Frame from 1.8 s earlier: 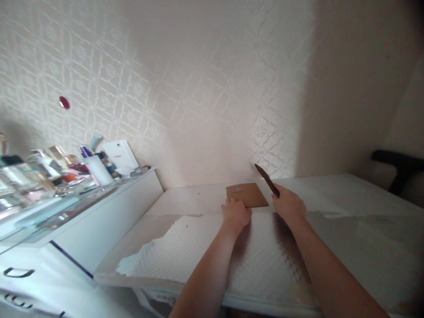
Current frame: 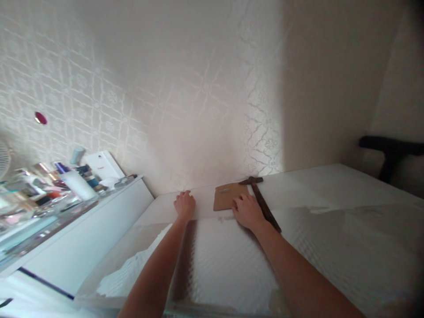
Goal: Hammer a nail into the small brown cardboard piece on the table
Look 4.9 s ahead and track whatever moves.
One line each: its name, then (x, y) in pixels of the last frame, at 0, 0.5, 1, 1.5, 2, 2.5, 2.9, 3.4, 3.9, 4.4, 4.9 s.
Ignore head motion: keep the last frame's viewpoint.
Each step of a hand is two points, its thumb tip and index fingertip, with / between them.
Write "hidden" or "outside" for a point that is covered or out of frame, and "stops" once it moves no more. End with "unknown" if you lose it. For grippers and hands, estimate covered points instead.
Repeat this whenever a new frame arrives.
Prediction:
dark hammer with wooden handle: (261, 200) (261, 200) (261, 200) (261, 200) (261, 200) (261, 200) (261, 200) (255, 193) (260, 194) (235, 189) (236, 191)
left hand: (191, 197)/(190, 192) (190, 197)/(190, 199) (224, 184)/(223, 184) (230, 187)/(228, 190) (230, 189)/(229, 191) (228, 187)/(228, 190) (219, 195)/(221, 190) (235, 212)/(229, 202) (236, 213)/(230, 203) (232, 211)/(227, 201) (231, 211)/(226, 201)
right hand: (234, 206)/(235, 203) (234, 206)/(235, 203) (233, 206)/(235, 202) (233, 206)/(235, 203) (233, 206)/(235, 203) (234, 206)/(235, 203) (233, 206)/(235, 203) (255, 201)/(259, 189) (265, 201)/(267, 186) (236, 195)/(237, 184) (237, 197)/(235, 188)

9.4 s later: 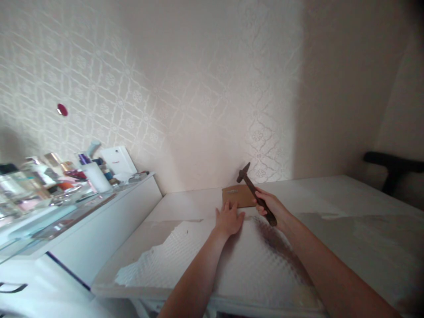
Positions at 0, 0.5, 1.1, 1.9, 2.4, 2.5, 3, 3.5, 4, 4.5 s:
dark hammer with wooden handle: (254, 192) (257, 195) (254, 195) (250, 194) (248, 196) (247, 197) (249, 194) stops
right hand: (254, 195)/(250, 188) (258, 196)/(259, 196) unknown

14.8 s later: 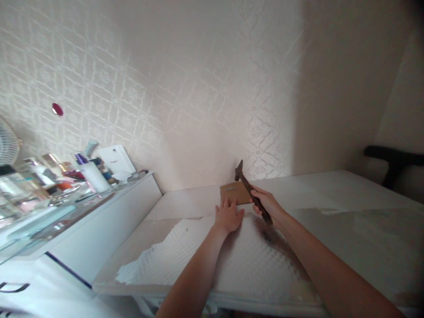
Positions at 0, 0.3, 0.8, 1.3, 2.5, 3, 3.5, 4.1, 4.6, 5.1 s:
dark hammer with wooden handle: (250, 189) (251, 190) (243, 191) (241, 193) (245, 193) (248, 193) (252, 189) (253, 188) (250, 190) (243, 194)
small brown cardboard piece: (237, 193) (237, 193) (237, 193) (237, 193) (237, 193) (239, 196) (238, 195) (231, 197) (228, 197) (225, 197)
right hand: (251, 193)/(247, 185) (252, 193)/(249, 186) (246, 196)/(242, 187) (244, 197)/(241, 189) (247, 195)/(244, 188) (250, 195)/(246, 188) (254, 192)/(251, 185) (255, 191)/(251, 184) (252, 193)/(247, 186) (246, 197)/(241, 191)

